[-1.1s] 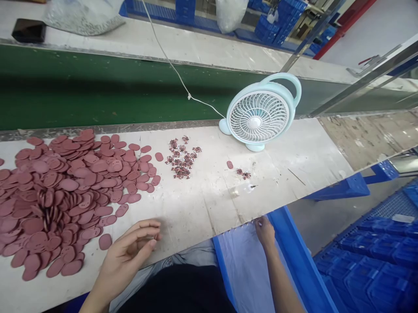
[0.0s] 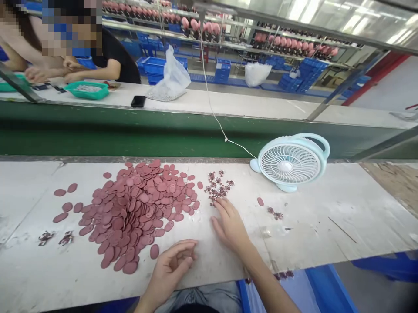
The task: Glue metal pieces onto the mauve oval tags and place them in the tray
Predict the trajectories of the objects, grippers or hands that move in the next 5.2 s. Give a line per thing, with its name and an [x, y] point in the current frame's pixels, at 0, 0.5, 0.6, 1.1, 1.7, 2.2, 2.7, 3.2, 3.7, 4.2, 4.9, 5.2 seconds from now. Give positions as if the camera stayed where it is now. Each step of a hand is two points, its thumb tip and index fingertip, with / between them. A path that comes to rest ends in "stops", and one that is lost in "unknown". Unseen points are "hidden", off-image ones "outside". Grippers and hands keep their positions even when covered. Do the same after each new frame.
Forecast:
clear plastic glue bottle: [272, 231] [272, 231] [272, 231] [268, 230] [255, 258] [253, 271] [248, 274] [248, 273] [249, 274] [248, 272] [261, 240] [265, 231]
mauve oval tag: hidden [189, 250] [188, 250] [205, 261] [210, 268] [211, 268] [210, 268] [209, 267] [209, 267] [209, 268] [197, 258] [197, 259]
bunch of small metal clasps: [217, 194] [224, 224] stops
left hand: [191, 256]/[196, 246] [188, 251]/[192, 241] [187, 249]/[190, 240] [202, 260]/[207, 252] [213, 282]/[211, 257] [208, 273]/[210, 259] [210, 275]/[210, 260] [208, 273]/[209, 259] [208, 272]/[208, 258] [208, 271]/[209, 258] [194, 259]/[196, 249] [196, 260]/[198, 249]
right hand: [216, 219]/[213, 205] [228, 247]/[223, 231] [255, 247]/[249, 236] [273, 228]/[262, 222] [249, 257]/[239, 250] [239, 270]/[240, 256] [230, 274]/[236, 257] [233, 272]/[234, 257] [235, 273]/[236, 257] [236, 274]/[238, 256] [249, 242]/[246, 234] [234, 240]/[233, 236]

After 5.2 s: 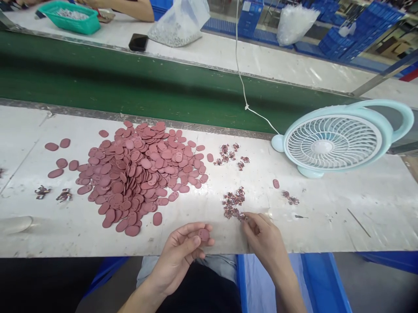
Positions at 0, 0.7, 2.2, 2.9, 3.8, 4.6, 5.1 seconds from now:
mauve oval tag: [204, 235] [211, 239] [220, 248] [229, 240] [316, 277] [293, 251] hidden
small metal clasp: [242, 217] [248, 230] [224, 243] [235, 238] [324, 284] hidden hidden
small bunch of mauve oval tags: hidden hidden hidden [172, 200] [200, 217] stops
left hand: [202, 236]/[205, 225] [210, 241]/[213, 230] [217, 254]/[217, 255] [182, 229]/[181, 200] [194, 212]/[200, 205] [194, 213]/[189, 203] [190, 220]/[185, 207]
right hand: [244, 220]/[242, 215] [254, 228]/[255, 223] [224, 250]/[224, 247] [237, 240]/[231, 234] [329, 281]/[321, 274] [293, 243]/[295, 241] [324, 249]/[322, 248]

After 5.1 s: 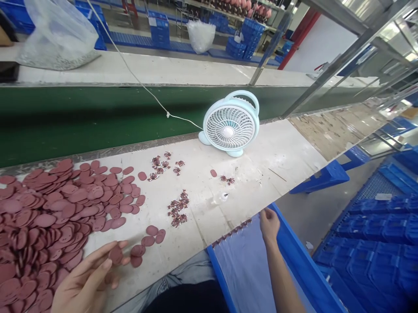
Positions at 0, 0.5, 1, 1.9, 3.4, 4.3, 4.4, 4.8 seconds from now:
clear plastic glue bottle: [219, 199] [219, 199] [196, 232] [200, 233] [185, 238] [191, 253] stops
mauve oval tag: [116, 255] [146, 257] [150, 263] [111, 260] hidden [154, 267] stops
left hand: [116, 256]/[115, 244] [142, 260]/[147, 243] [145, 257]/[154, 248] [112, 275]/[120, 259] [162, 280]/[167, 282] [149, 274]/[156, 255] stops
right hand: [264, 206]/[264, 206] [227, 197]/[214, 195] [189, 229]/[177, 232] [183, 238]/[182, 231] [175, 240]/[167, 240] unknown

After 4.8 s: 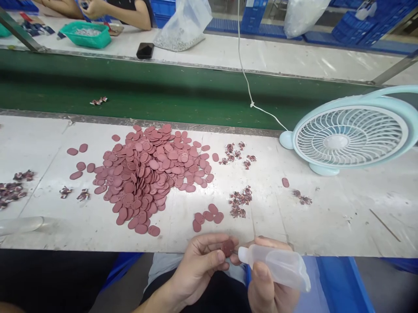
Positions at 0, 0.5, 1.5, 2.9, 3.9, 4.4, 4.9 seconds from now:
clear plastic glue bottle: [276, 264] [283, 241] [293, 213] stops
mauve oval tag: [227, 248] [227, 248] [210, 234] [227, 246] [249, 242] [337, 276] [315, 253]
small metal clasp: hidden hidden [243, 212] [233, 243] [255, 243] [340, 280] hidden
left hand: [226, 252]/[229, 237] [225, 251]/[227, 237] [206, 236]/[208, 226] [224, 251]/[224, 254] [227, 243]/[230, 234] [211, 210]/[212, 207] [214, 208]/[211, 200]

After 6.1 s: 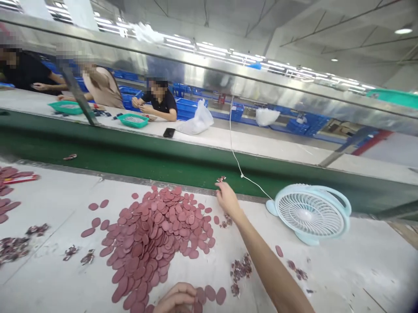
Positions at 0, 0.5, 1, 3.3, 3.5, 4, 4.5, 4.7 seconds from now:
clear plastic glue bottle: [291, 289] [291, 289] [291, 289] [291, 289] [291, 289] [294, 307] outside outside
mauve oval tag: hidden hidden hidden [191, 296] [193, 304] outside outside outside
small cluster of metal clasps: [221, 180] [230, 195] hidden [237, 221] stops
right hand: [213, 192]/[212, 189] [228, 195]/[230, 191] [215, 201]/[214, 195] unknown

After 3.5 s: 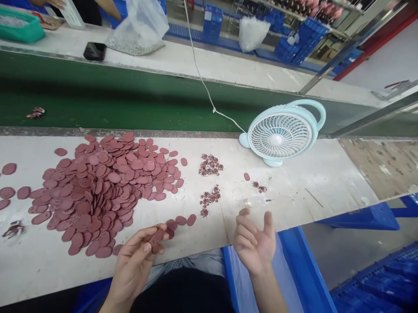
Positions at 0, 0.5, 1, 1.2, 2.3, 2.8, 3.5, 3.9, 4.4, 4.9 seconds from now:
clear plastic glue bottle: [253, 202] [252, 214] [224, 245] [222, 245] [232, 244] [248, 202] stops
mauve oval tag: [157, 237] [185, 244] [186, 246] [186, 246] [188, 244] [176, 238] [185, 239] [188, 241] [189, 240] [199, 237]
small metal clasp: hidden hidden [197, 212] [197, 212] [197, 212] [197, 212] [204, 232] [192, 238] [193, 236] [203, 232]
left hand: [151, 240]/[154, 231] [180, 243]/[184, 234] [182, 248]/[190, 234] [183, 246]/[189, 233] [185, 244]/[191, 232] [172, 239]/[178, 229] [181, 241]/[186, 231] [184, 244]/[187, 234] [188, 241]/[189, 247] [191, 238]/[196, 237]
right hand: [271, 214]/[252, 216] [259, 205]/[245, 201] [215, 246]/[216, 231] [214, 246]/[214, 231] [231, 238]/[226, 226] [253, 203]/[247, 197] [205, 236]/[202, 227] [193, 245]/[189, 239] [193, 244]/[190, 238] [206, 238]/[203, 232]

